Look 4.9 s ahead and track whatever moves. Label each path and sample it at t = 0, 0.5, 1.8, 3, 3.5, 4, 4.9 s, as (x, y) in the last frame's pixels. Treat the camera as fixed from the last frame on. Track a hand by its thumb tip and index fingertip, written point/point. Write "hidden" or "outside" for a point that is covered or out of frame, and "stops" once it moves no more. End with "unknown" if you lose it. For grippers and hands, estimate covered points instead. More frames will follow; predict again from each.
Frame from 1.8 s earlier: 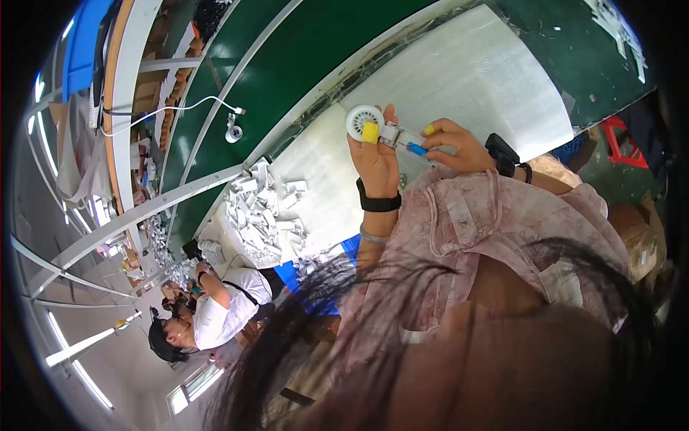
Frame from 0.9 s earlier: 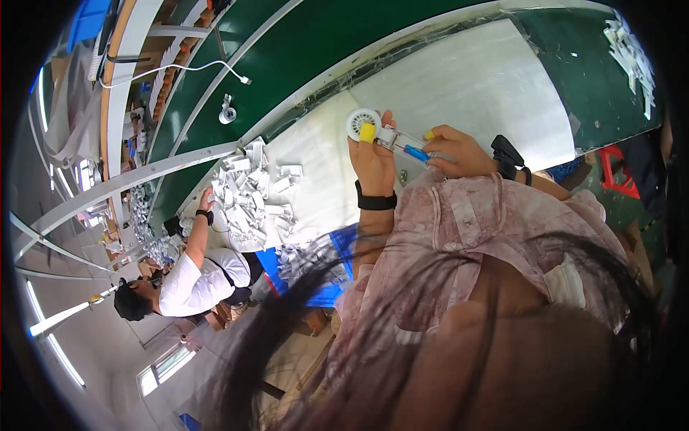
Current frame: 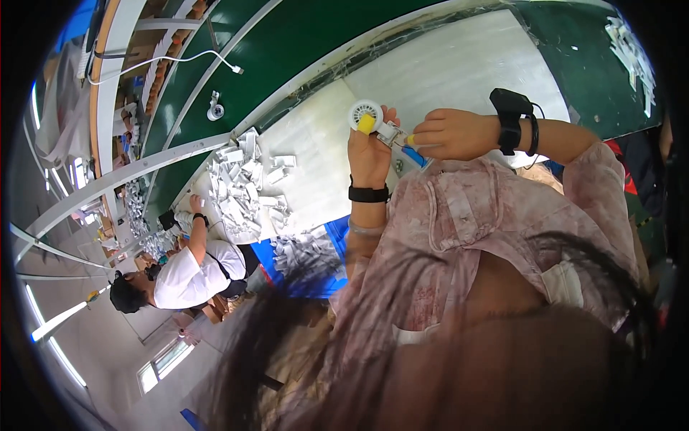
white handheld fan with blue battery: (385, 130) (354, 152) (338, 179) (370, 110) (372, 113) stops
white plastic handle cover: hidden hidden (358, 119) (401, 113) (406, 114) (406, 143) (405, 121)
left hand: (362, 119)/(369, 107) (332, 148)/(338, 135) (320, 184)/(325, 166) (357, 106)/(347, 97) (359, 110)/(347, 100) (363, 113)/(355, 98) (359, 111)/(356, 96)
right hand: (442, 155)/(431, 151) (428, 129)/(418, 124) (376, 116)/(381, 118) (408, 131)/(405, 104) (413, 132)/(407, 108) (418, 161)/(405, 134) (416, 139)/(416, 114)

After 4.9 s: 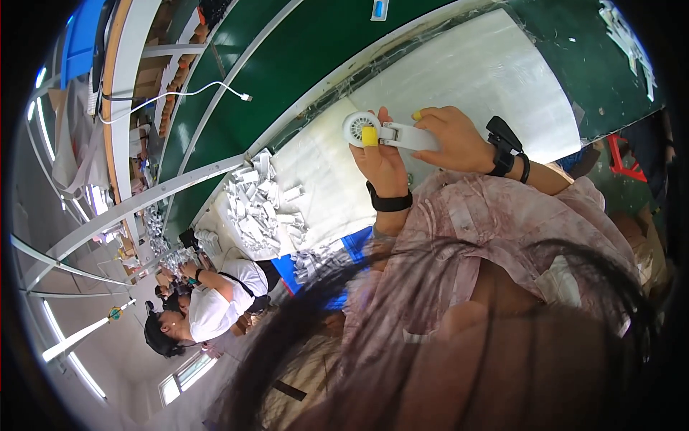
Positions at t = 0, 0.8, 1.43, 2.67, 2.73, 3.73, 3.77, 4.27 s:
left hand: (365, 131)/(361, 116) (393, 130)/(362, 115) (390, 123)/(363, 113) (379, 128)/(357, 121) (378, 129)/(357, 122) (386, 125)/(380, 109) (390, 126)/(384, 109) (374, 131)/(377, 115)
right hand: (422, 154)/(421, 129) (419, 153)/(420, 129) (427, 138)/(421, 145) (423, 149)/(418, 140) (423, 149)/(417, 141) (420, 152)/(421, 151) (421, 151)/(424, 150) (425, 167)/(422, 149)

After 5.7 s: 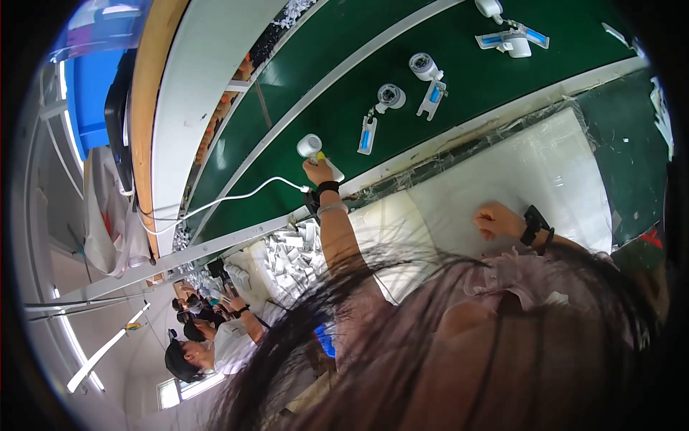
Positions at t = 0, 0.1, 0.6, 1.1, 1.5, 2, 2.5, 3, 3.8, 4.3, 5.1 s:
white handheld fan with blue battery: (317, 155) (325, 147) (285, 202) stops
white plastic handle cover: (334, 171) (338, 164) (290, 210) stops
white handheld fan with blue battery: (377, 115) (377, 115) (377, 116) (385, 127) (400, 128) (486, 261) (490, 237) (510, 258) (491, 252) (499, 257) (503, 261)
left hand: (320, 156)/(311, 156) (324, 154)/(311, 154) (375, 131)/(360, 126) (384, 134)/(381, 145) (396, 142)/(397, 139) (472, 246)/(475, 243) (473, 236)/(488, 231) (489, 238)/(493, 224) (491, 235)/(498, 230) (493, 260)/(502, 239) (500, 262)/(505, 242)
right hand: (477, 222)/(480, 228) (477, 220)/(480, 228) (479, 219)/(481, 225) (478, 215)/(478, 219) (482, 210)/(481, 213) (487, 241)/(484, 237) (497, 256)/(505, 257) (511, 250)/(509, 259) (522, 240)/(523, 237) (516, 257)/(518, 254) (514, 257)/(516, 255)

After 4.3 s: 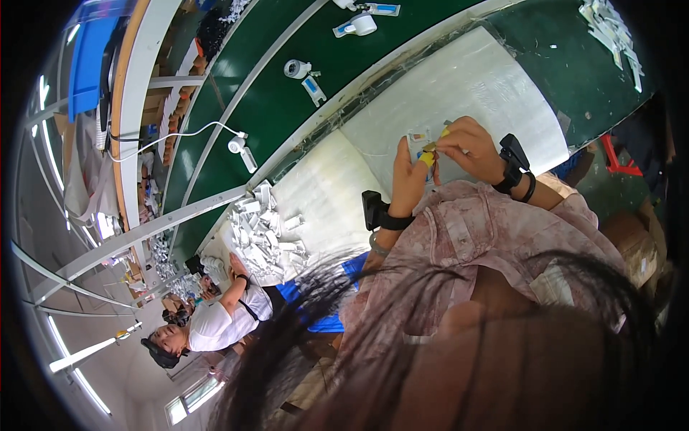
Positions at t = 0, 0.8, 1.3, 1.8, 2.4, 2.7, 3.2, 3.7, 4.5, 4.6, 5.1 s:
white handheld fan with blue battery: (422, 150) (424, 150) (422, 148) (414, 143) (277, 127) (234, 135) stops
white handheld fan with blue battery: (306, 80) (306, 80) (306, 80) (306, 80) (306, 80) (265, 68) (296, 66) (414, 154) (426, 152) (423, 149) (418, 153)
left hand: (422, 161)/(425, 138) (428, 160)/(428, 140) (429, 152)/(427, 140) (417, 150)/(423, 141) (266, 147)/(267, 146) (302, 124)/(287, 129) (320, 125)/(324, 120) (393, 162)/(399, 146) (416, 157)/(418, 146) (415, 153)/(415, 140) (409, 147)/(419, 136)
right hand: (443, 149)/(441, 144) (441, 151)/(439, 145) (441, 150)/(438, 144) (433, 151)/(430, 146) (427, 137)/(424, 136) (424, 138)/(424, 137) (424, 138)/(422, 135) (420, 165)/(419, 161) (444, 170)/(443, 176) (444, 168)/(444, 167) (438, 147)/(431, 135)

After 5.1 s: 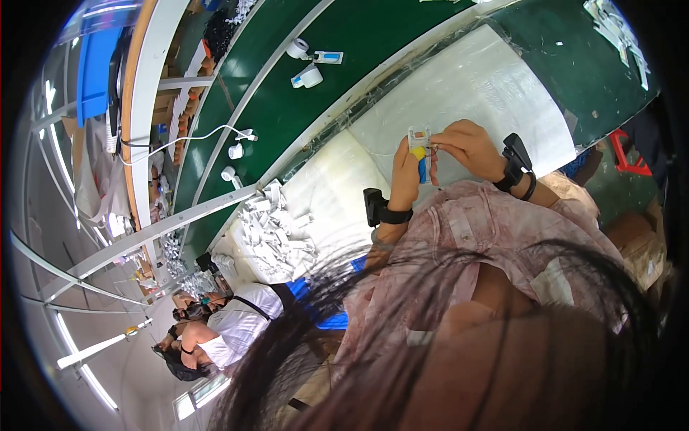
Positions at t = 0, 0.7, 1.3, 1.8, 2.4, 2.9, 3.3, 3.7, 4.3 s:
white handheld fan with blue battery: (422, 154) (425, 146) (425, 145) (426, 144) (415, 126) (344, 46) (324, 48) stops
white handheld fan with blue battery: (307, 78) (307, 78) (307, 78) (307, 78) (307, 78) (275, 94) (284, 79) (356, 116) (379, 187)
left hand: (416, 146)/(426, 136) (426, 154)/(430, 135) (428, 152)/(429, 134) (428, 150)/(430, 135) (361, 119)/(367, 114) (290, 106)/(274, 119) (325, 120)/(309, 121) (427, 165)/(402, 141) (420, 161)/(402, 128)
right hand: (445, 146)/(438, 135) (443, 149)/(440, 143) (442, 149)/(439, 143) (442, 149)/(441, 143) (420, 114)/(423, 114) (369, 59)/(369, 50) (387, 112)/(383, 118) (405, 138)/(404, 143) (426, 137)/(427, 148)

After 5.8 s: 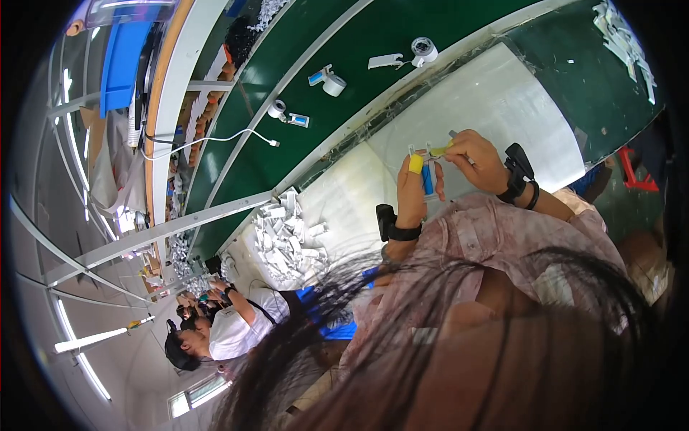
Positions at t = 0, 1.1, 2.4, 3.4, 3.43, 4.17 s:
white handheld fan with blue battery: (426, 170) (436, 159) (434, 155) (419, 155) (415, 155) (385, 105)
left hand: (419, 158)/(429, 152) (436, 173)/(437, 153) (440, 167)/(435, 150) (428, 167)/(432, 154) (427, 167)/(431, 155) (371, 123)/(374, 110)
right hand: (451, 158)/(451, 153) (449, 168)/(449, 162) (448, 165)/(449, 160) (441, 170)/(441, 163) (440, 170)/(440, 163) (417, 120)/(406, 114)

